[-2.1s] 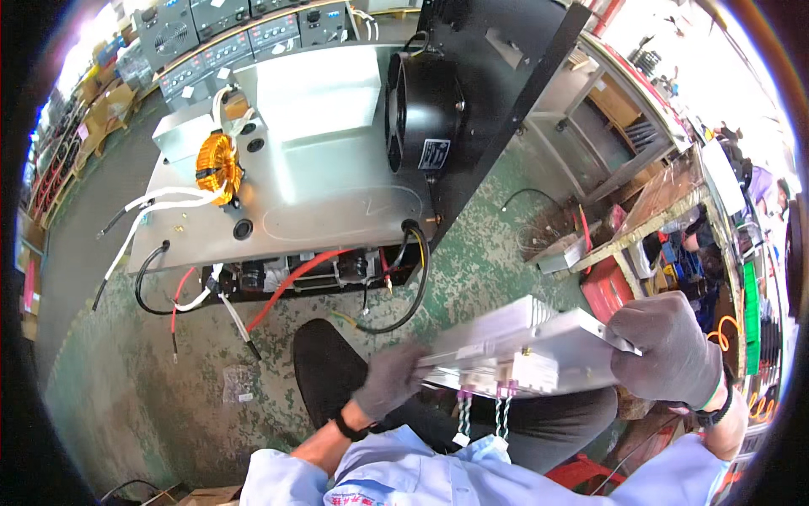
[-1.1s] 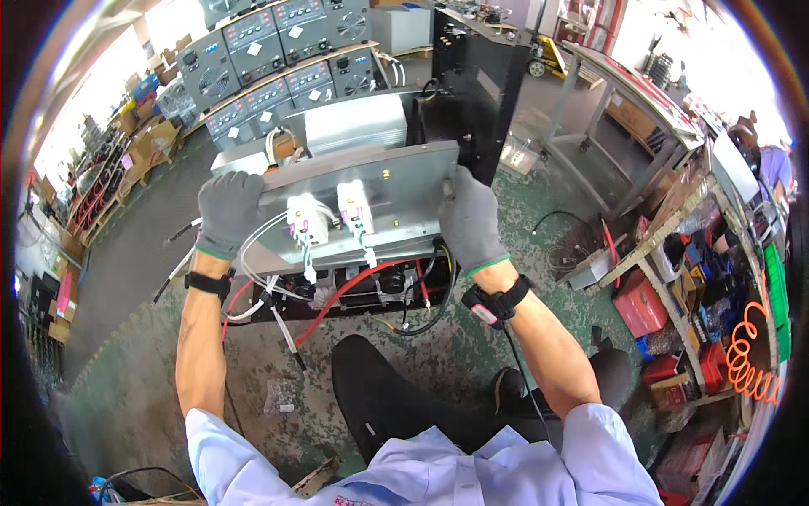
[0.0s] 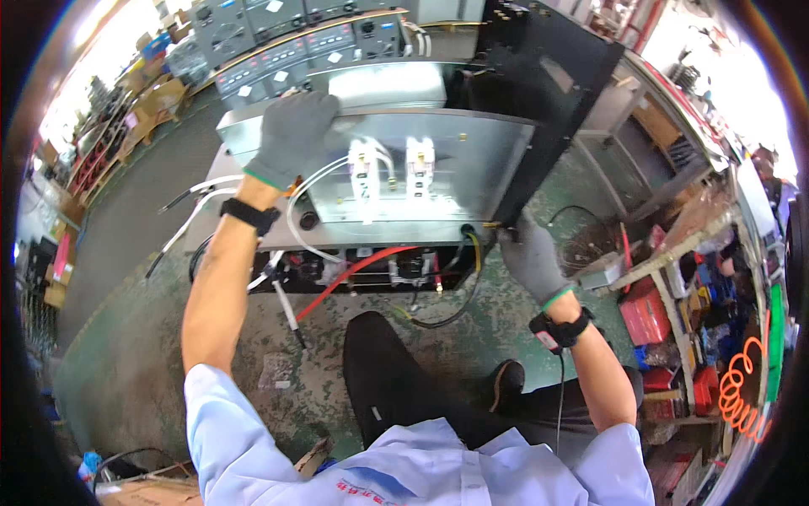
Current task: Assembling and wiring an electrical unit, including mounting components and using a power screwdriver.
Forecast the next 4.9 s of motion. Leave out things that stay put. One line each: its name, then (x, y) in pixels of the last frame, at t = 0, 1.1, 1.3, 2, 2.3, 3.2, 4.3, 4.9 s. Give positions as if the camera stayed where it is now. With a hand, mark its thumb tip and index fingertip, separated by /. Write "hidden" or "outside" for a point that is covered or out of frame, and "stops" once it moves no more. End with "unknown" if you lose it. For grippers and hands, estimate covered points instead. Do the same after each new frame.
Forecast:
metal panel with heat sink and two white modules: (411, 167) (403, 165) (403, 165) (402, 168) (403, 167) (394, 167) stops
left hand: (340, 125)/(330, 111) (458, 339)/(460, 332) (368, 313)/(371, 304) (340, 218)/(335, 206) stops
right hand: (508, 231)/(508, 211) (491, 292)/(497, 269) (505, 299)/(512, 279) (448, 224)/(461, 205) (451, 219)/(459, 203) (508, 130)/(500, 104) (515, 135)/(512, 126) (515, 135)/(511, 127)

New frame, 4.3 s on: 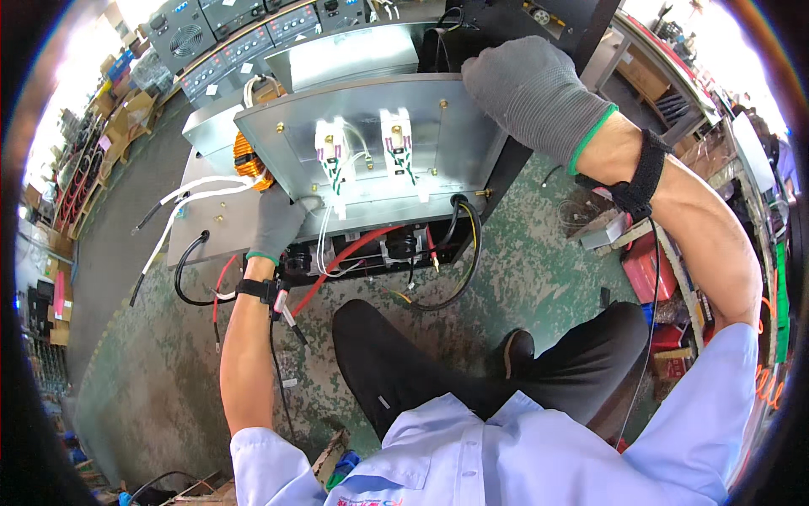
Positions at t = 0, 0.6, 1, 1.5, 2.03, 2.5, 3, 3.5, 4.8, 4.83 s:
left hand: (316, 201)/(309, 192) (315, 201)/(308, 193) (314, 202)/(306, 189) (313, 208)/(307, 190) (314, 206)/(308, 189) (314, 209)/(308, 188) (312, 206)/(305, 193) (307, 206)/(304, 191) (221, 224)/(224, 216) (212, 229)/(217, 219)
right hand: (502, 91)/(497, 81) (502, 90)/(496, 82) (497, 91)/(496, 87) (497, 81)/(496, 73) (498, 85)/(496, 79) (496, 91)/(493, 78) (428, 441)/(425, 425) outside (513, 312)/(508, 306) (513, 312)/(508, 307)

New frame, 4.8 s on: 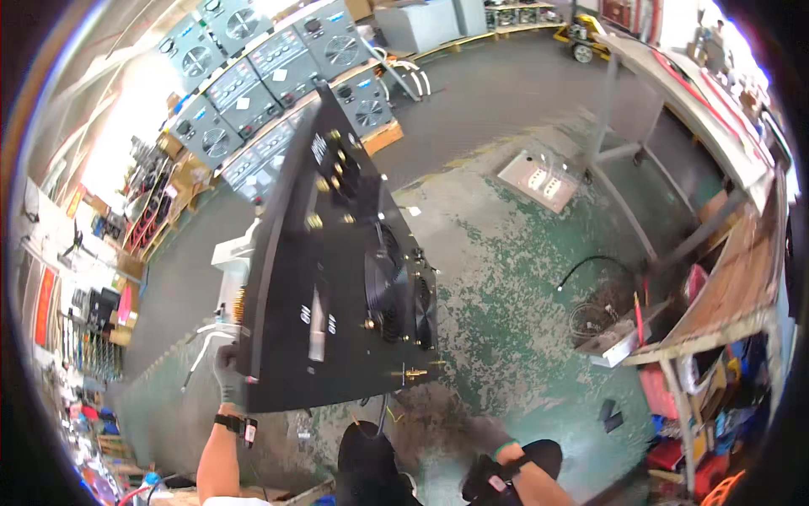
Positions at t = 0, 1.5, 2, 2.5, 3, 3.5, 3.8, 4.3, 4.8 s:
metal panel with heat sink and two white modules: hidden (305, 252) (311, 230) (314, 237) (308, 241) (305, 243) stops
black cable with white connector: hidden (413, 259) (406, 223) (354, 143) (310, 105) (317, 106) stops
left hand: (233, 353)/(235, 348) (317, 258)/(323, 255) (319, 235)/(324, 235) (324, 242)/(328, 243) (329, 233)/(333, 233) (329, 235)/(331, 239) (325, 239)/(326, 241) stops
right hand: (464, 437)/(467, 429) (428, 210)/(429, 217) (409, 176)/(409, 180) (365, 106)/(361, 112) (322, 72)/(315, 75) (332, 68)/(326, 70) (331, 69)/(327, 72) stops

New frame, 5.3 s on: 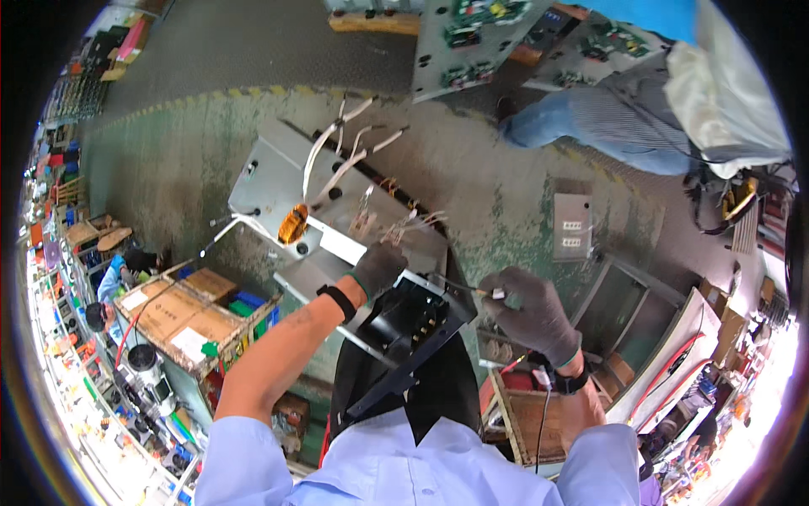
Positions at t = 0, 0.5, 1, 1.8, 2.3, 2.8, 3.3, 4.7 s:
metal panel with heat sink and two white modules: (370, 234) (370, 240) (363, 269) stops
black cable with white connector: (463, 286) (485, 252) hidden hidden hidden hidden hidden hidden
pneumatic screwdriver with orange coiled hose: hidden hidden hidden (503, 495) (510, 484) outside outside outside
left hand: (394, 269)/(397, 266) (392, 270)/(399, 257) (291, 320)/(297, 305) (355, 373)/(358, 364) outside outside outside outside
right hand: (493, 303)/(488, 284) (508, 331)/(540, 286) (446, 429)/(446, 429) (463, 492)/(465, 490) (502, 486)/(508, 482) outside outside outside

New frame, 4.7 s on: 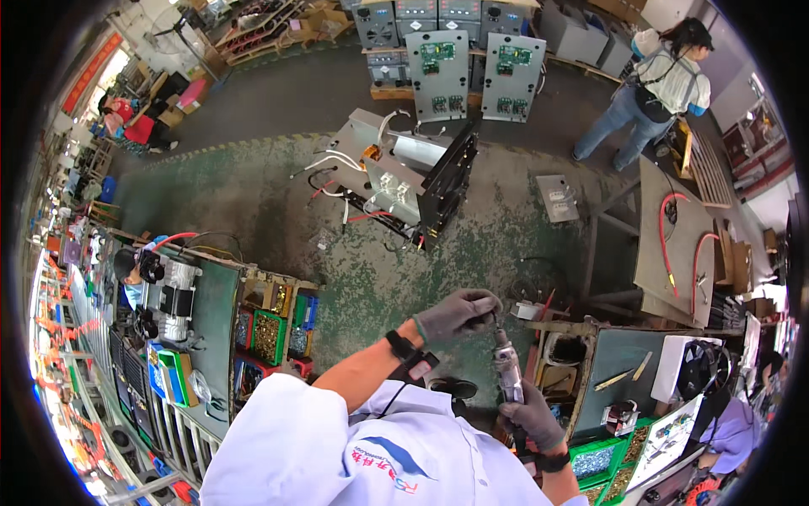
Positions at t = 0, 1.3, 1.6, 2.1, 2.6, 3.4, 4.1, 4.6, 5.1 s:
metal panel with heat sink and two white modules: (394, 194) (392, 181) (398, 182) (428, 206) (421, 203) (419, 201) (417, 198) (401, 169) (401, 169)
pneumatic screwdriver with orange coiled hose: (507, 369) (474, 261) hidden hidden hidden (463, 244) (476, 255) (486, 264) (480, 252)
handful of brass screws: (487, 311) hidden hidden hidden hidden hidden hidden hidden (451, 223)
left hand: (494, 300)/(498, 311) (413, 197)/(416, 191) (420, 191)/(421, 188) (415, 201)/(419, 196) (415, 197)/(419, 193) (405, 196)/(412, 193) (416, 196)/(414, 192) (389, 213)/(392, 218) (446, 223)/(453, 230)
right hand: (506, 407)/(507, 391) (469, 266)/(472, 259) (472, 262)/(475, 256) (479, 258)/(479, 251) (479, 252)/(479, 245) (471, 253)/(473, 247) (475, 260)/(477, 253) (482, 269)/(486, 263) (486, 262)/(491, 256)

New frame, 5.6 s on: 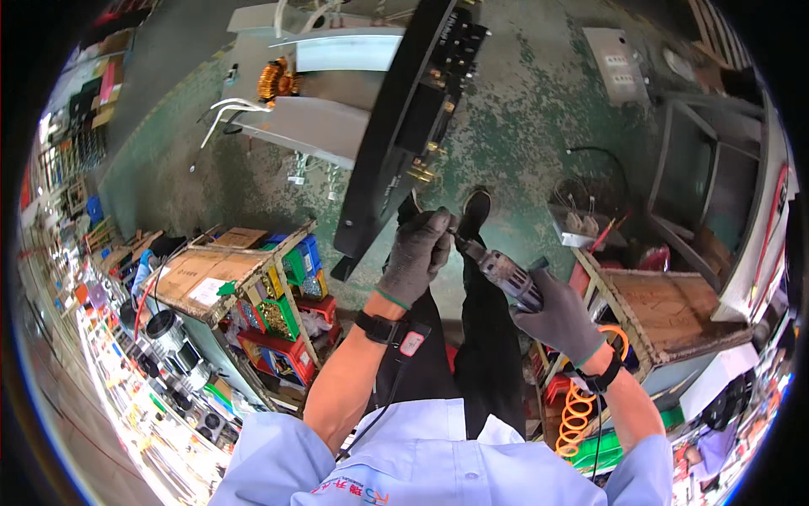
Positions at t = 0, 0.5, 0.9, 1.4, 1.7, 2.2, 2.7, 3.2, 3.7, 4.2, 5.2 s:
metal panel with heat sink and two white modules: (303, 129) (303, 129) (303, 129) (310, 138) (333, 136) (335, 135) (265, 107) stops
metal panel with heat sink and two white modules: (344, 51) (344, 51) (344, 51) (344, 51) (344, 51) (344, 51) (344, 51) (344, 51) (344, 51) (344, 51) (373, 36)
pneumatic screwdriver with orange coiled hose: (506, 275) (492, 260) (483, 228) (525, 236) (534, 237) (550, 237) (570, 238) (430, 202) (539, 28) (564, 44) (531, 115)
handful of brass screws: (447, 229) (437, 221) hidden hidden hidden hidden hidden (306, 90) outside hidden hidden
left hand: (441, 217)/(452, 226) (427, 213)/(445, 219) (341, 221)/(351, 222) (320, 125)/(326, 134) (327, 134)/(330, 127) (323, 136)/(325, 134) (271, 167)/(293, 162) (290, 60)/(330, 76) outside outside (379, 51)/(391, 49)
right hand: (521, 308)/(532, 281) (508, 292)/(515, 267) (493, 256)/(502, 234) (511, 245)/(515, 222) (521, 244)/(523, 225) (521, 245)/(524, 228) (547, 275)/(565, 261) (419, 272)/(461, 214) (574, 82)/(557, 42) (574, 66)/(579, 63) (539, 128)/(543, 118)

